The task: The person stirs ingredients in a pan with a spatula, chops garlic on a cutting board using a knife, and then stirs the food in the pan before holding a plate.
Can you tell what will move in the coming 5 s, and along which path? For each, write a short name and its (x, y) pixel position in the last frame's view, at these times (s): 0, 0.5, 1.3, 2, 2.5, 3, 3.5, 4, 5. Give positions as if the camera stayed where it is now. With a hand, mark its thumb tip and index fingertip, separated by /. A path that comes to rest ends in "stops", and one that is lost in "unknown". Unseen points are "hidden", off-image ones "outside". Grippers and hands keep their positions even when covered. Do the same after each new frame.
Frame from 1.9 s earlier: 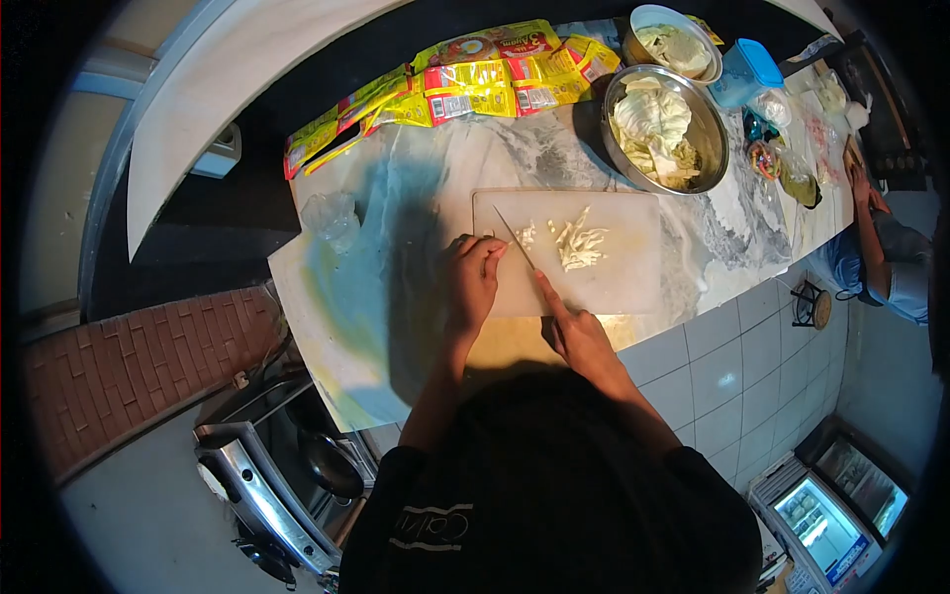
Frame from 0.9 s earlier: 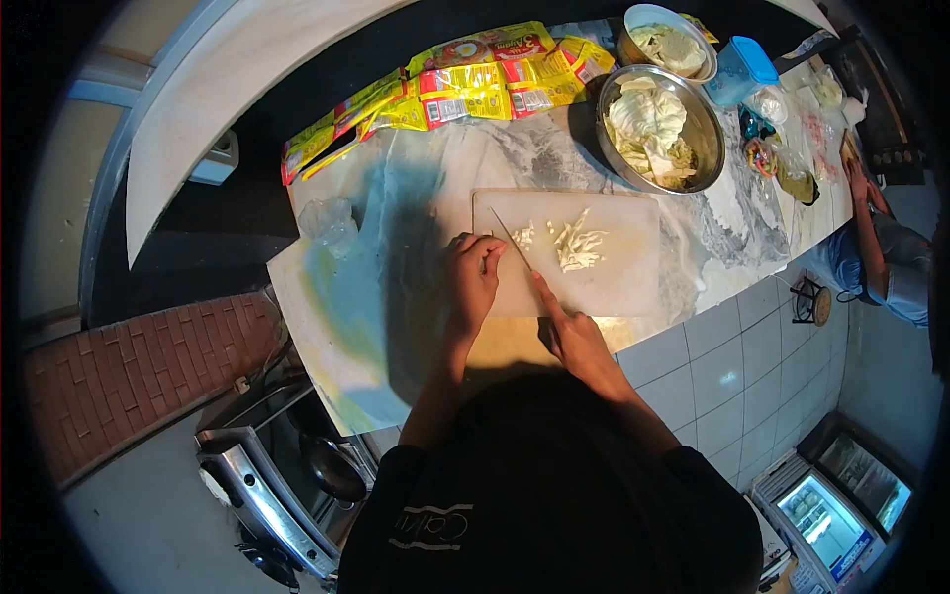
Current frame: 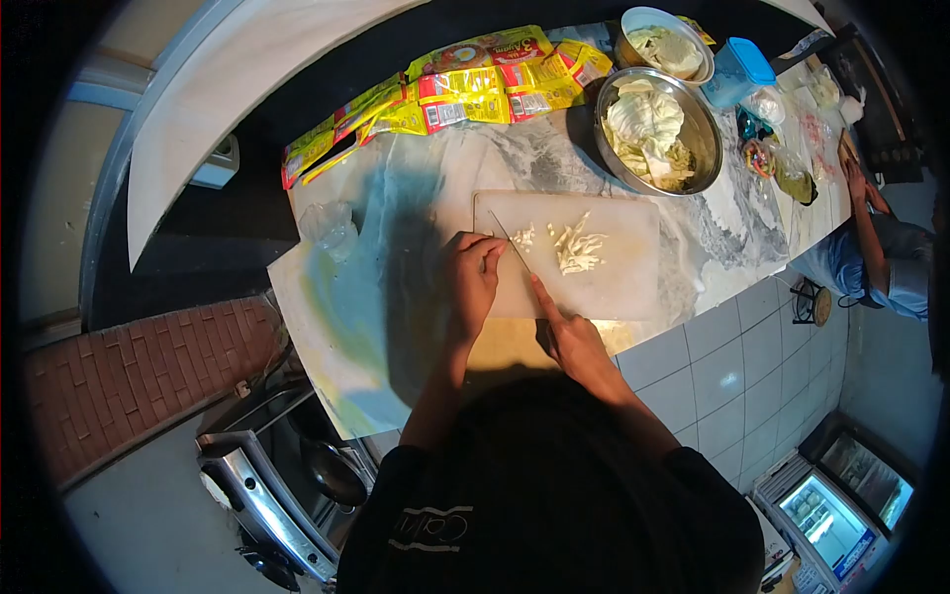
kitchen knife: (528, 269) (535, 268) (530, 267) (536, 267) (534, 269) (535, 273) (539, 275) (537, 271) (570, 264)
right hand: (550, 332)/(540, 278) (553, 330)/(548, 275) (552, 328)/(544, 273) (558, 328)/(551, 273) (553, 327)/(546, 273) (559, 335)/(552, 280) (565, 334)/(555, 279) (567, 336)/(552, 274) (590, 322)/(587, 270)

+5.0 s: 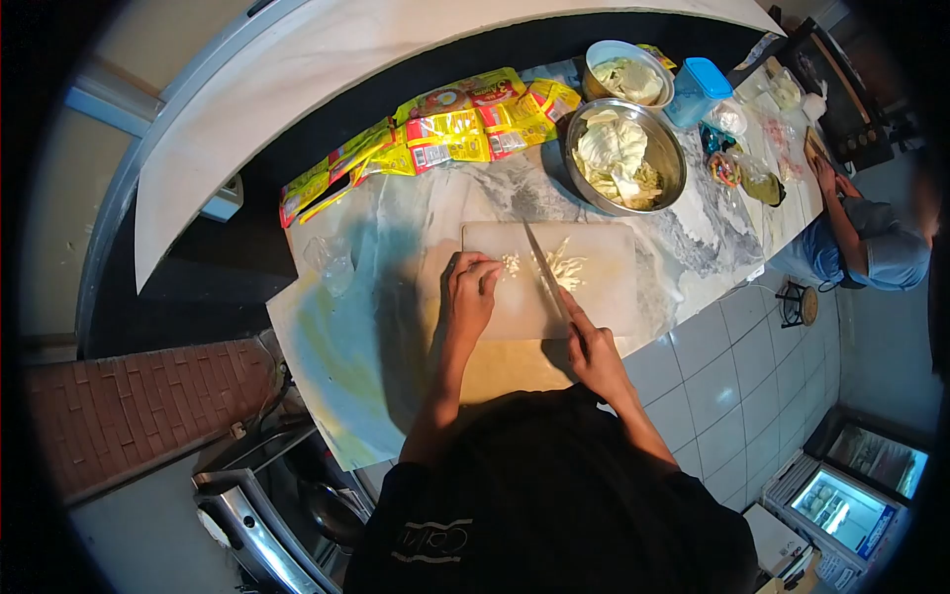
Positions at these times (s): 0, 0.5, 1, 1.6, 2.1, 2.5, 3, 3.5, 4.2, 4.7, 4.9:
kitchen knife: (552, 284) (562, 284) (595, 269) (531, 289) (512, 297) (511, 293) (507, 293) (513, 290) stops
thin garlic strip: hidden hidden (536, 258) (492, 275) (485, 267) stops
left hand: (497, 272)/(497, 264) (505, 273)/(499, 258) (532, 265)/(532, 254) (486, 279)/(489, 272) (481, 275)/(479, 266) stops
right hand: (575, 336)/(568, 287) (581, 335)/(577, 293) (601, 312)/(605, 275) (558, 342)/(550, 298) (539, 350)/(527, 302) (536, 345)/(527, 295) (531, 349)/(522, 298) (536, 343)/(528, 291) stops

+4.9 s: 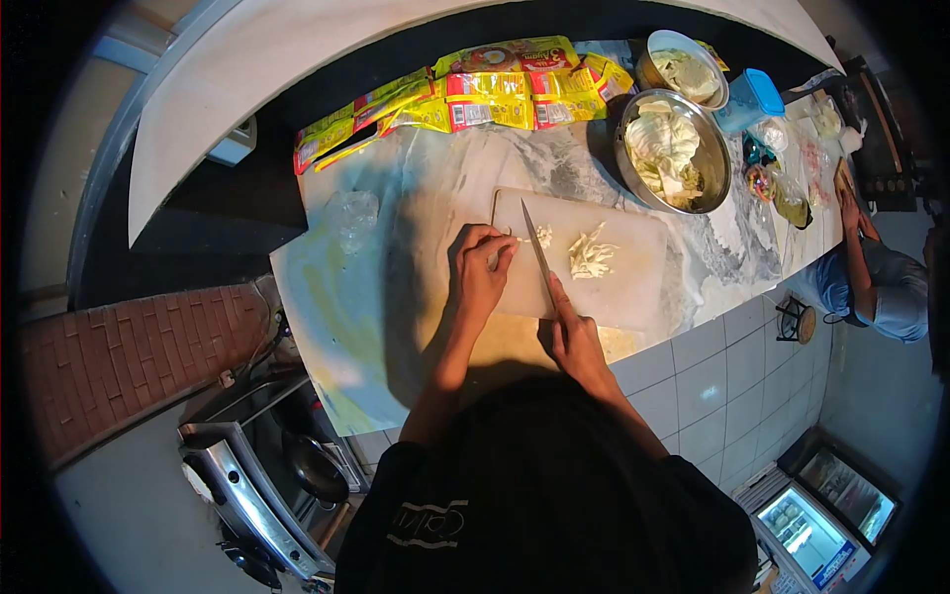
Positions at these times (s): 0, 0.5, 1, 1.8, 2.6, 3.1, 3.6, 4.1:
kitchen knife: (545, 266) (537, 267) (535, 265) (544, 271) (548, 263) (583, 258) (632, 258) (625, 262)
left hand: (514, 249)/(513, 240) (515, 250)/(515, 237) (515, 253)/(516, 242) (516, 254)/(519, 239) (522, 256)/(519, 241) (523, 248)/(526, 235) (572, 265)/(575, 245) (574, 257)/(577, 247)
right hand: (558, 326)/(560, 274) (553, 325)/(554, 272) (557, 324)/(553, 273) (572, 327)/(563, 278) (569, 325)/(566, 273) (596, 314)/(599, 268) (630, 303)/(641, 267) (625, 301)/(636, 263)

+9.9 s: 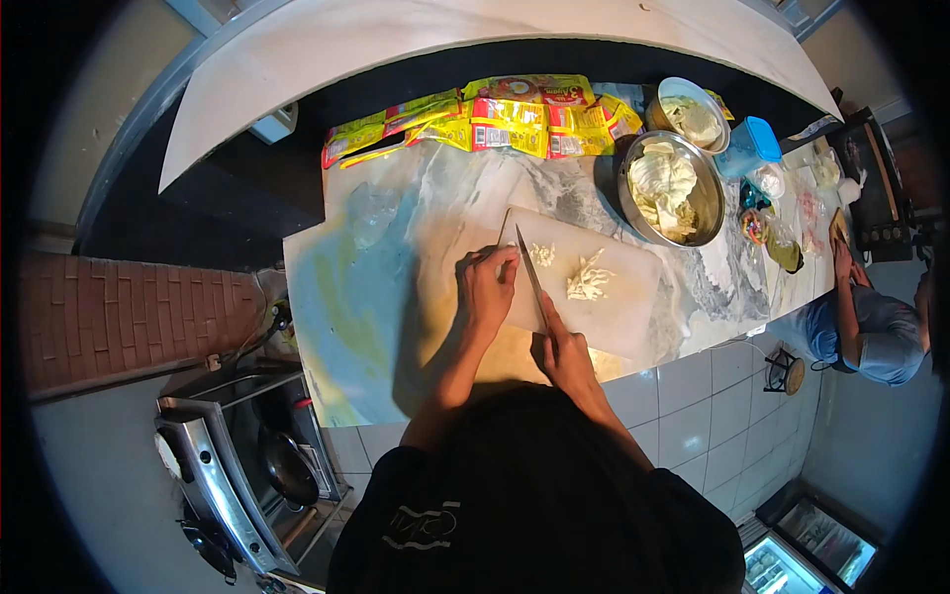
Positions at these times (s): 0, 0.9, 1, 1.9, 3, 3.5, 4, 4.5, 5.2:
kitchen knife: (536, 284) (540, 276) (542, 280) (611, 287) (501, 541) hidden hidden hidden hidden
slotted metal spatula: hidden hidden hidden hidden (206, 547) (206, 547) (206, 547) (196, 554) (205, 568)
left hand: (515, 261)/(515, 250) (517, 260)/(518, 252) (515, 262)/(517, 254) (520, 292)/(518, 269) (346, 547)/(345, 543) outside/(314, 589) outside outside/(233, 593) outside
right hand: (552, 339)/(550, 291) (555, 332)/(552, 284) (556, 331)/(554, 284) (638, 323)/(645, 285) (325, 517)/(323, 513) (267, 556)/(268, 554) (187, 531)/(181, 519) (181, 547)/(180, 546) (197, 563)/(195, 563)

